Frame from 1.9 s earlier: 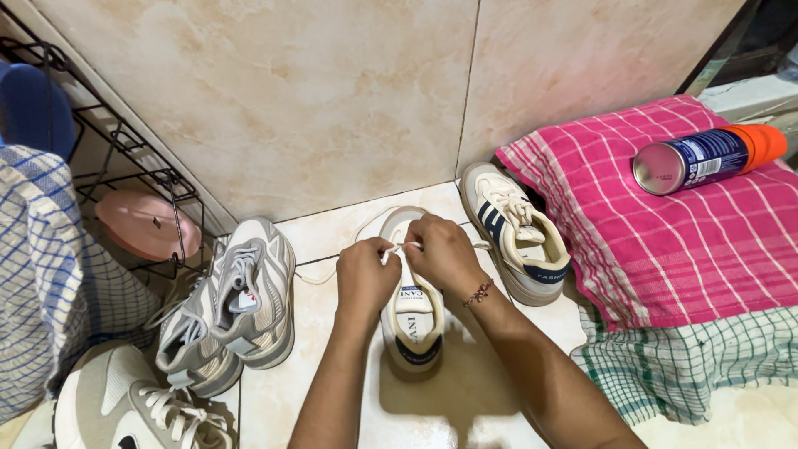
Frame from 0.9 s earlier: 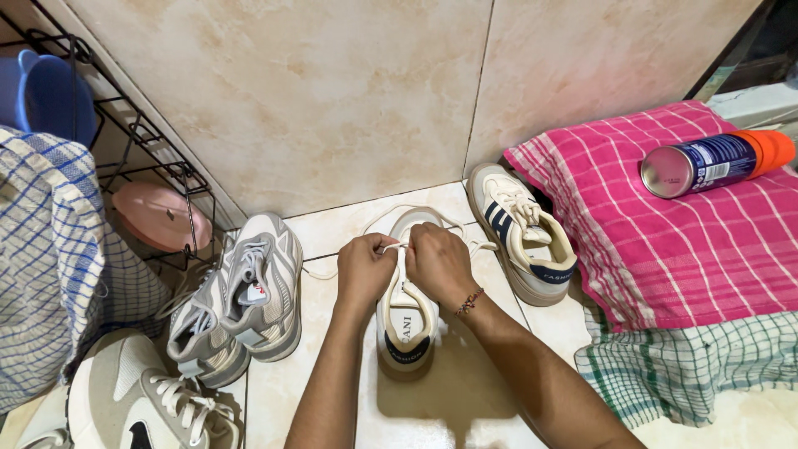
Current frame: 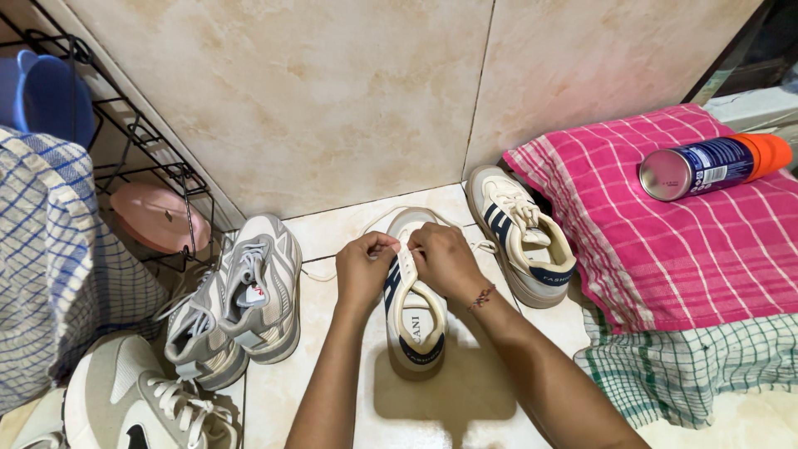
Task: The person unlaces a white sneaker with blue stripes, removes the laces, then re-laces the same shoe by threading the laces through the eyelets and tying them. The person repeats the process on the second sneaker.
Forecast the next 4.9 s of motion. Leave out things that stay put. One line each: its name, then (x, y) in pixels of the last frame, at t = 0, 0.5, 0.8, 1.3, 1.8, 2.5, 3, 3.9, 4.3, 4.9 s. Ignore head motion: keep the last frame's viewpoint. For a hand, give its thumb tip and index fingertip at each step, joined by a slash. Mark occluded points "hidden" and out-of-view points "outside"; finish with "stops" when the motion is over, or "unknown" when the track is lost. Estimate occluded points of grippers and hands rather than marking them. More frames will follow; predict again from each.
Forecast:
white sneaker with blue stripes: (413, 294) (412, 290) (411, 287) (414, 290) (410, 287) (412, 286) (417, 276) (420, 281) stops
white shoelace: (399, 246) (392, 240) (381, 235) (398, 241) (385, 244) (385, 240) (372, 230) (423, 231) (388, 226) (359, 235)
left hand: (396, 247)/(395, 245) (367, 232)/(370, 232) (340, 225)/(341, 223) (387, 234)/(384, 240) (356, 224)/(361, 234) (347, 224)/(350, 235) (268, 219)/(278, 226) (394, 246)/(378, 248) (380, 239)/(381, 247) (252, 217)/(262, 218)
right hand: (411, 251)/(414, 249) (411, 252)/(422, 225) (411, 255)/(426, 224) (404, 267)/(434, 228) (419, 273)/(425, 234) (437, 250)/(438, 243) (440, 242)/(446, 238) (506, 187)/(496, 161) (399, 273)/(406, 222) (409, 269)/(421, 230)

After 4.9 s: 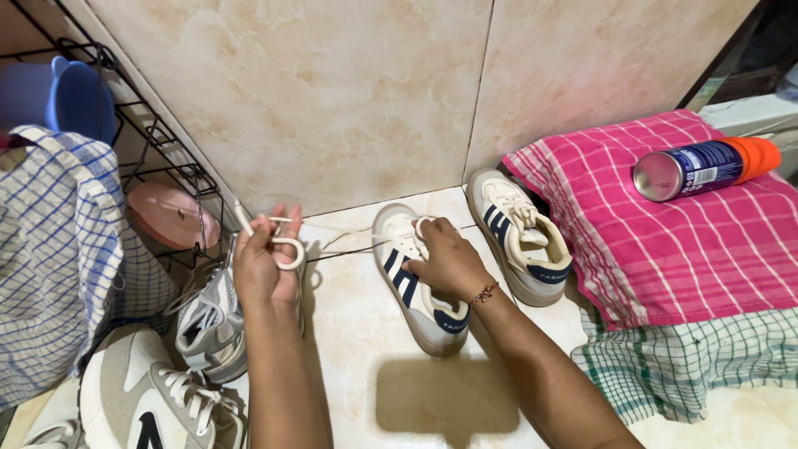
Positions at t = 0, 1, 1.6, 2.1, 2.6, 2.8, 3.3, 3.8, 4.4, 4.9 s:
white sneaker with blue stripes: (415, 281) (426, 275) (426, 276) (432, 280) (421, 281) (424, 276) (430, 274) (438, 284) stops
white shoelace: (362, 234) (437, 212) (416, 227) (413, 228) (392, 241) (392, 237) (387, 227) (381, 211) (418, 227) (432, 219)
left hand: (261, 216)/(271, 217) (396, 238)/(393, 228) (368, 219)/(370, 220) (403, 240)/(391, 241) (387, 239)/(382, 245) (377, 236)/(376, 241) (350, 229)/(341, 235) (247, 72)/(248, 66) outside (413, 7)/outside
right hand: (410, 267)/(421, 231) (562, 36)/(545, 47) (431, 161)/(422, 139) (420, 208)/(417, 202) (403, 236)/(411, 237) (413, 231)/(423, 230) (418, 218)/(431, 222) (446, 226)/(450, 212) (454, 25)/(448, 27) outside

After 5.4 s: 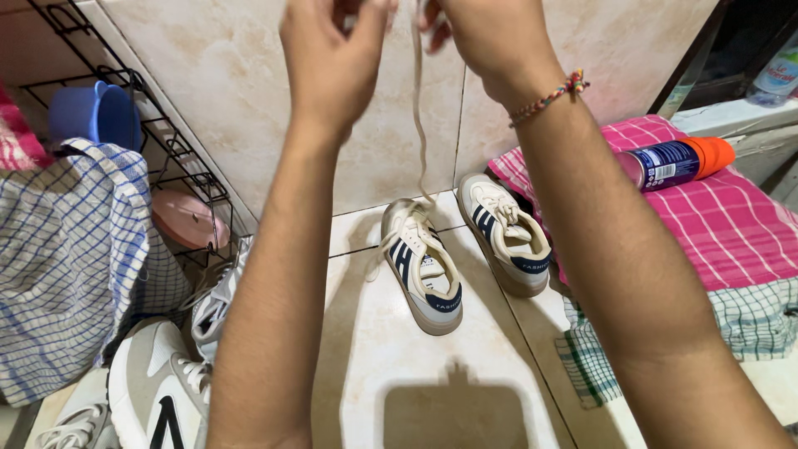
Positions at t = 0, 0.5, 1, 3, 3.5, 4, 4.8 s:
white shoelace: (421, 193) (410, 223) (402, 223) hidden hidden (403, 226) (407, 224)
left hand: (374, 7)/(368, 24) (396, 234)/(386, 231) (387, 230)/(382, 230) unknown

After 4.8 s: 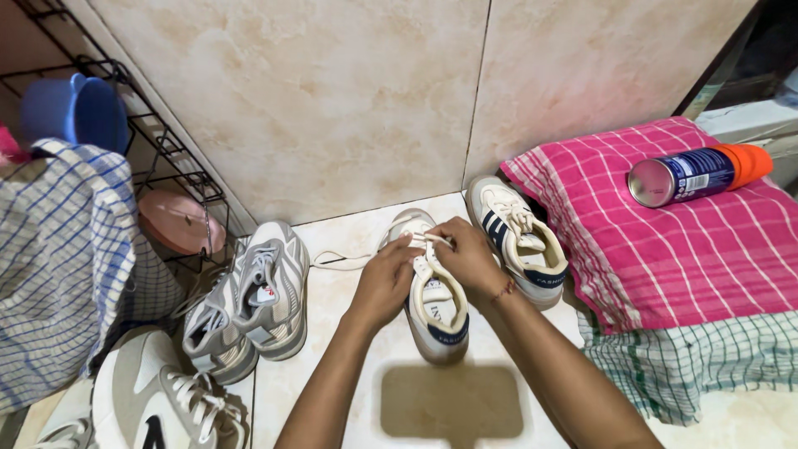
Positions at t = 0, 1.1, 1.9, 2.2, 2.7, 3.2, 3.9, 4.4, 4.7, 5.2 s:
white shoelace: (419, 241) (404, 254) (408, 254) (407, 254) (407, 253) (408, 253) (404, 257) (400, 254) (409, 255) (405, 250)
left hand: (407, 261)/(419, 249) (392, 256)/(397, 262) (397, 258)/(401, 264) (398, 258)/(403, 261) (404, 259)/(406, 258) (403, 257)/(402, 259) (374, 264)/(374, 264) (385, 259)/(378, 263) (396, 255)/(393, 258) (385, 252)/(387, 257)
right hand: (434, 242)/(429, 235) (416, 257)/(415, 253) (420, 258)/(418, 253) (418, 263)/(418, 258) (417, 262)/(416, 257) (415, 258)/(417, 252) (421, 253)/(425, 249) (421, 256)/(425, 254) (422, 255)/(427, 251) (422, 249)/(422, 243)

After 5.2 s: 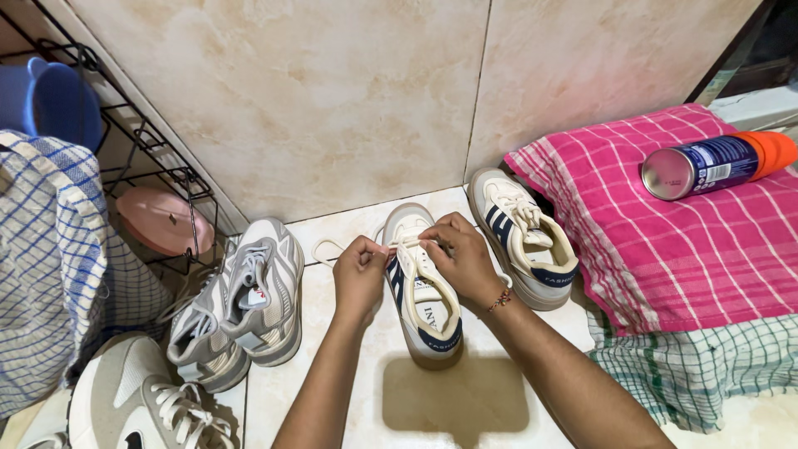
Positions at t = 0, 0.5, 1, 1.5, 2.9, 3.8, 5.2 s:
white shoelace: (405, 244) (393, 248) (374, 249) (410, 244) (397, 247) (410, 243) (410, 241)
left hand: (385, 246)/(386, 252) (379, 248)/(379, 254) (327, 246)/(325, 240) (392, 252)/(391, 247) (385, 258)/(386, 257) (398, 249)/(398, 246) (406, 246)/(403, 243)
right hand: (423, 244)/(423, 237) (420, 261)/(407, 253) (432, 254)/(426, 240) (438, 244)/(437, 239) (422, 253)/(411, 247) (427, 246)/(428, 240) (425, 250)/(416, 240)

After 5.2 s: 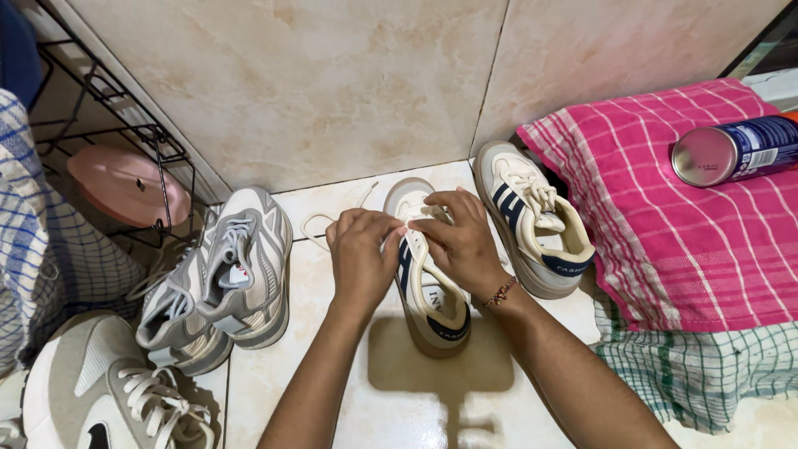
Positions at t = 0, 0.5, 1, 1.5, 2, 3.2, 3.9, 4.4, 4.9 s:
white shoelace: (407, 223) (397, 224) (384, 224) (410, 221) (408, 222) (383, 221) (410, 219) (399, 213) (392, 219)
left hand: (402, 229)/(399, 225) (388, 228)/(387, 226) (347, 224)/(346, 226) (399, 227)/(398, 221) (400, 232)/(397, 227) (357, 219)/(352, 212) (403, 229)/(399, 225) (387, 219)/(390, 224) (366, 218)/(362, 215)
right hand: (423, 234)/(414, 222) (425, 234)/(415, 225) (426, 234)/(414, 222) (429, 225)/(423, 210) (426, 230)/(424, 220) (425, 233)/(414, 221) (428, 227)/(426, 200) (427, 228)/(415, 220) (426, 228)/(422, 217)

